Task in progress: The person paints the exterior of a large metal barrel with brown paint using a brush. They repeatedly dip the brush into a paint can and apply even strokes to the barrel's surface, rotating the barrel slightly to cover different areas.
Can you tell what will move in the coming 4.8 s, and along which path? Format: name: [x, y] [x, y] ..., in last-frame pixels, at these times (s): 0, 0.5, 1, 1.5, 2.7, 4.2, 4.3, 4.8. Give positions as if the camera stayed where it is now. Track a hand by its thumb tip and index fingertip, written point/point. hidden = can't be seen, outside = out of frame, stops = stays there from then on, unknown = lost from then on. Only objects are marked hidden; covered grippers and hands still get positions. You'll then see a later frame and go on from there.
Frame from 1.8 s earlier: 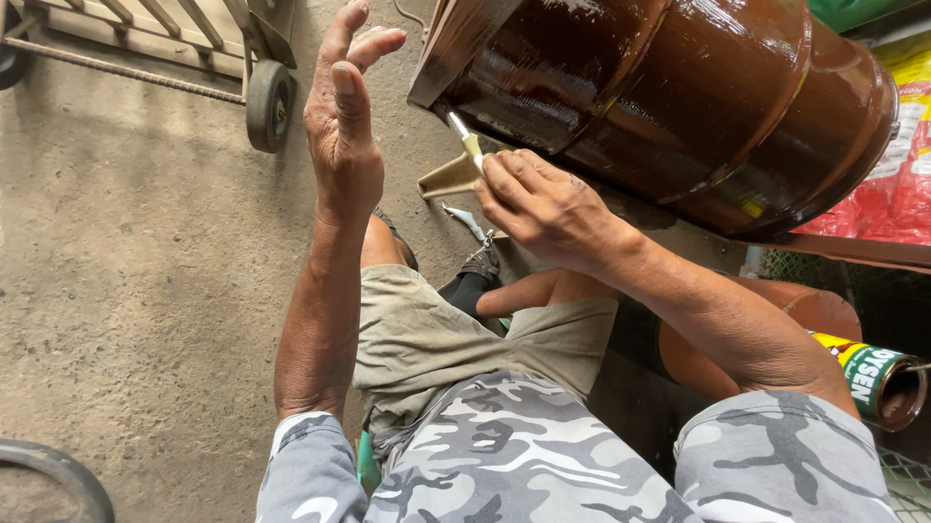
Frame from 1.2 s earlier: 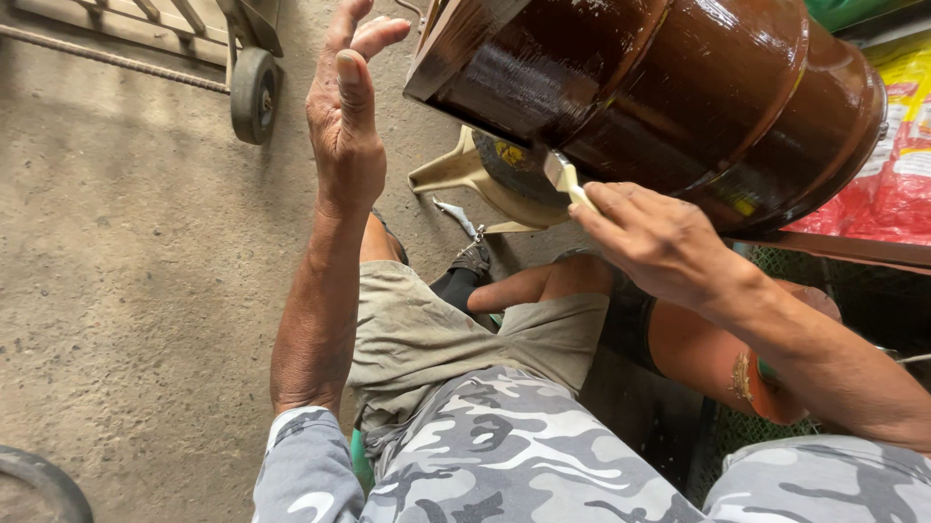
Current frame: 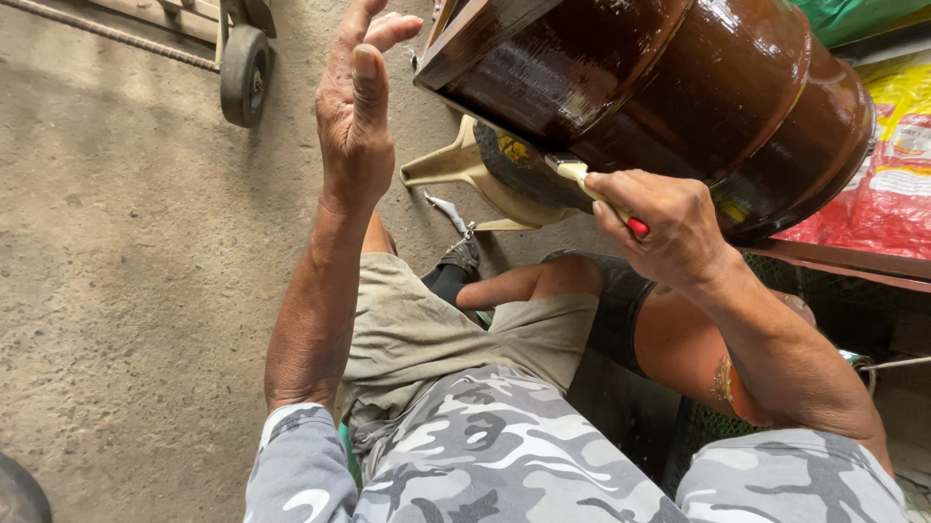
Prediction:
paintbrush with cream handle and red tip: [591, 186] [703, 99] [557, 213] [696, 63] [624, 74] [561, 110] [601, 77] [568, 85]
left hand: [367, 72]/[383, 2] [374, 71]/outside [388, 65]/outside [390, 72]/outside [383, 69]/outside [376, 75]/[390, 8] [371, 77]/[385, 10] [370, 73]/[379, 7]
right hand: [598, 203]/[594, 185] [716, 118]/[709, 95] [562, 232]/[559, 211] [699, 97]/[702, 63] [624, 124]/[626, 92] [584, 130]/[576, 109] [621, 87]/[608, 68] [562, 128]/[565, 105]

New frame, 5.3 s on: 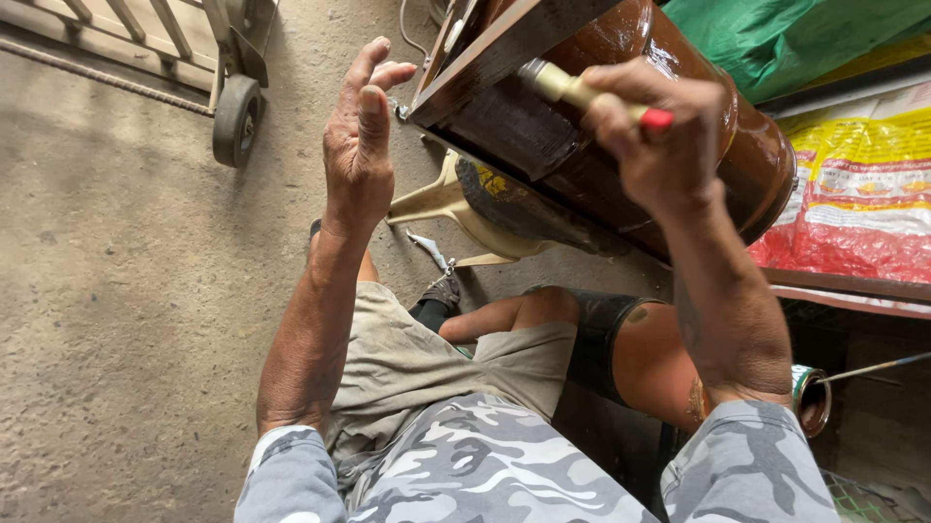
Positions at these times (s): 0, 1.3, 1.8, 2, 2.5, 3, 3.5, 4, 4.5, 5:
paintbrush with cream handle and red tip: [582, 96] [499, 181] [610, 246] [554, 217] [644, 261] [668, 281] [638, 290] [715, 315] [703, 312] [650, 288]
left hand: [372, 101]/[382, 41] [373, 104]/[403, 63] [367, 108]/[391, 64] [372, 111]/[385, 59] [369, 153]/[381, 102] [447, 188]/[458, 144] [542, 235]/[547, 188] [525, 273]/[532, 240] [520, 291]/[525, 260] [543, 293]/[549, 259]
right hand: [599, 92]/[589, 79] [512, 216]/[505, 191] [604, 277]/[605, 253] [534, 284]/[550, 234] [636, 285]/[635, 266] [662, 303]/[665, 284] [637, 319]/[643, 298] [698, 334]/[714, 316] [690, 332]/[694, 316] [645, 317]/[651, 306]

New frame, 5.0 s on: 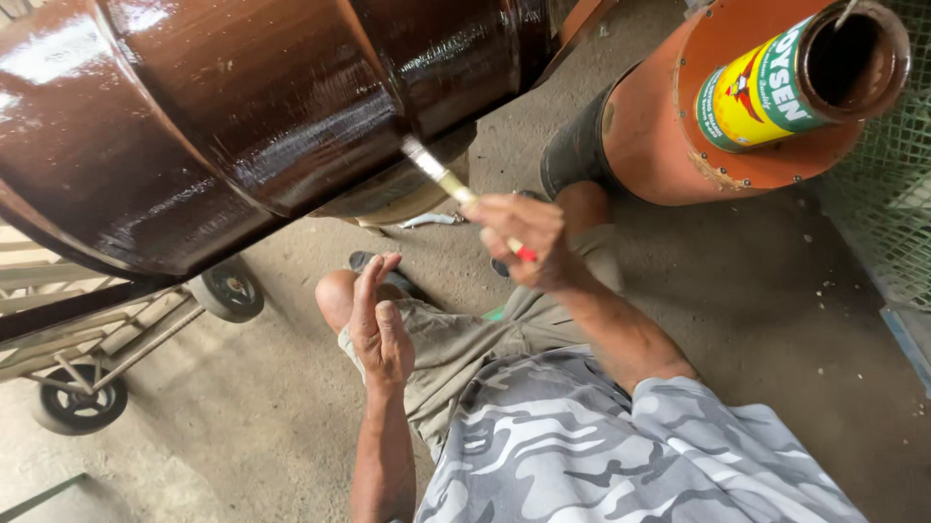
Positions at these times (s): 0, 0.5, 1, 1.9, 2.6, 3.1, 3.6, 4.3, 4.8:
paintbrush with cream handle and red tip: [461, 193] [487, 141] [550, 105] [429, 194] [449, 184] [439, 193] [514, 142] [497, 111] [515, 92]
left hand: [388, 301]/[378, 260] [347, 266]/[330, 207] [344, 202]/[300, 152] [337, 224]/[283, 183] [360, 245]/[314, 204] [363, 251]/[319, 214] [362, 251]/[316, 215] stops
right hand: [491, 217]/[480, 206] [503, 181]/[490, 156] [554, 148]/[548, 119] [453, 214]/[442, 201] [469, 213]/[458, 203] [456, 216]/[444, 197] [515, 177]/[507, 153] [499, 153]/[490, 127] [525, 121]/[514, 94]

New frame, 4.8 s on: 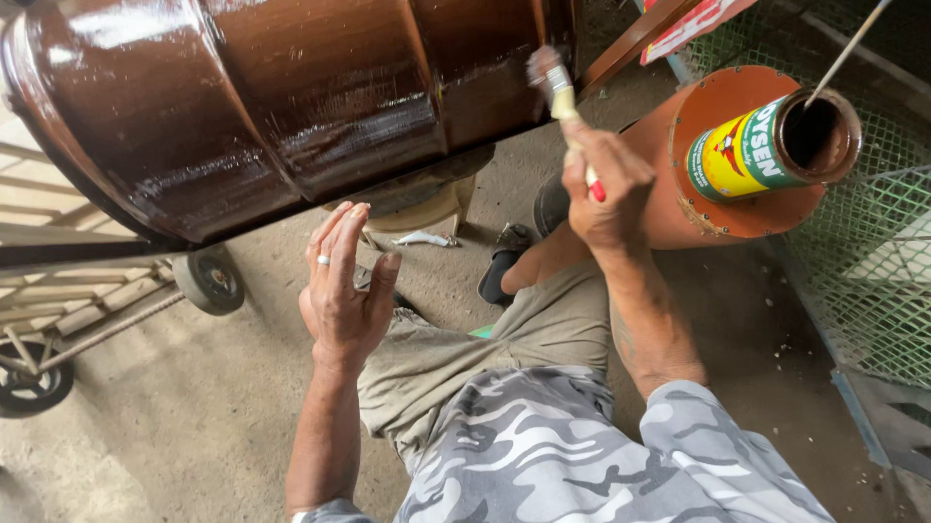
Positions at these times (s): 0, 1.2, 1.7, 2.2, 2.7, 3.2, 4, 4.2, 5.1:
paintbrush with cream handle and red tip: [569, 119] [469, 135] [518, 86] [574, 51] [496, 74] [499, 45] [471, 106] [555, 94] [477, 207]
left hand: [400, 249]/[363, 209] [398, 251]/[361, 211] [398, 254]/[362, 213] [402, 253]/[368, 212] [401, 254]/[366, 213] [404, 254]/[367, 212] [404, 254]/[373, 212] [400, 256]/[371, 215] [416, 288]/[397, 250]
right hand: [573, 147]/[568, 121] [493, 164]/[481, 138] [521, 122]/[512, 95] [572, 79]/[565, 50] [518, 85]/[502, 62] [508, 66]/[495, 43] [498, 122]/[484, 95] [559, 129]/[553, 98] [492, 226]/[487, 211]

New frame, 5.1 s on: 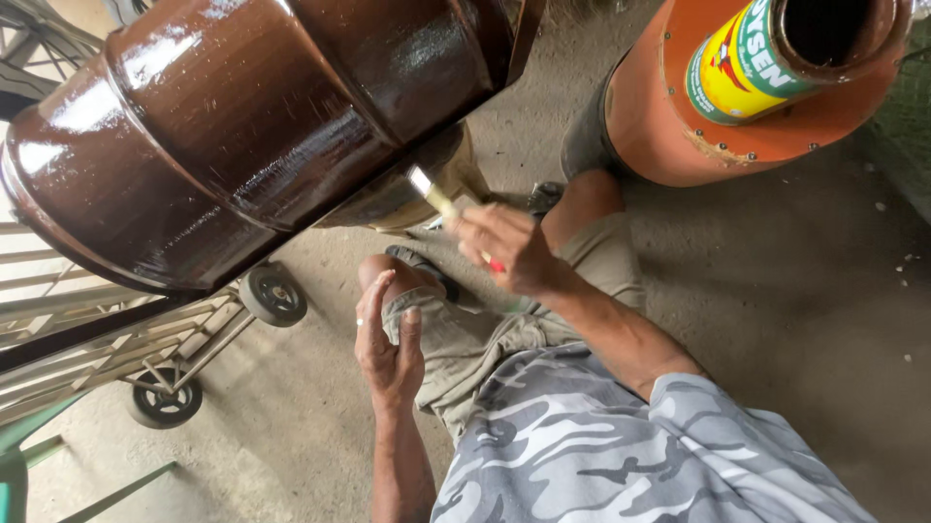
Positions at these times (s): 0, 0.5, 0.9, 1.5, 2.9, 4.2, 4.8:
paintbrush with cream handle and red tip: [448, 212] [471, 198] [529, 143] [538, 140] [509, 131] outside [468, 22]
right hand: [470, 225]/[458, 214] [486, 224]/[474, 204] [547, 178]/[540, 152] [543, 173]/[537, 153] [518, 179]/[505, 152] [485, 10]/outside [477, 66]/[461, 20]

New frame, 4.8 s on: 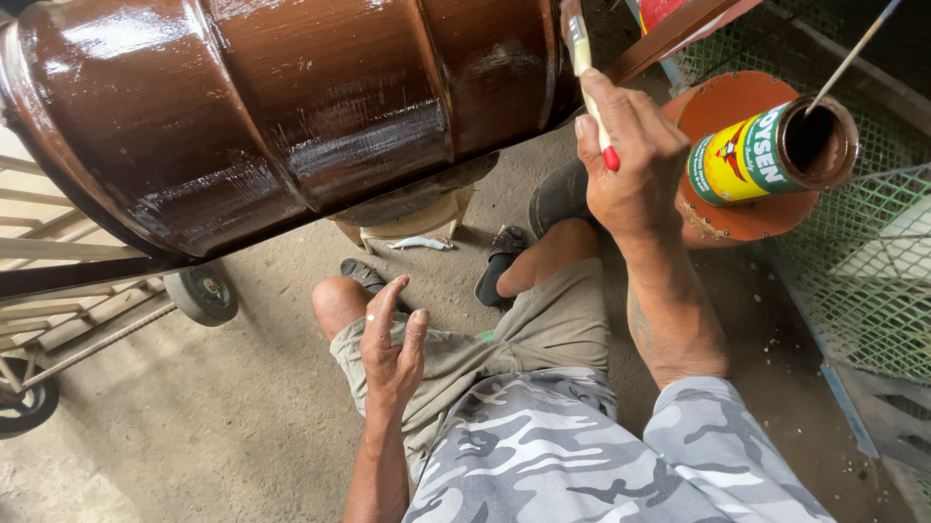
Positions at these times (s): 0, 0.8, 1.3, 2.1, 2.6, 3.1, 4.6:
paintbrush with cream handle and red tip: [586, 76] [586, 65] [511, 26] outside [468, 60] [559, 53] [602, 80]
left hand: [425, 312]/[405, 280] [429, 312]/[408, 282] [428, 314]/[406, 284] [434, 313]/[413, 283] [434, 307]/[410, 275] [395, 268]/[362, 234] [405, 274]/[372, 240]
right hand: [577, 115]/[583, 71] [591, 79]/[597, 55] [534, 28]/[523, 15] outside [477, 58]/[482, 49] [574, 45]/[577, 41] [607, 92]/[614, 79]

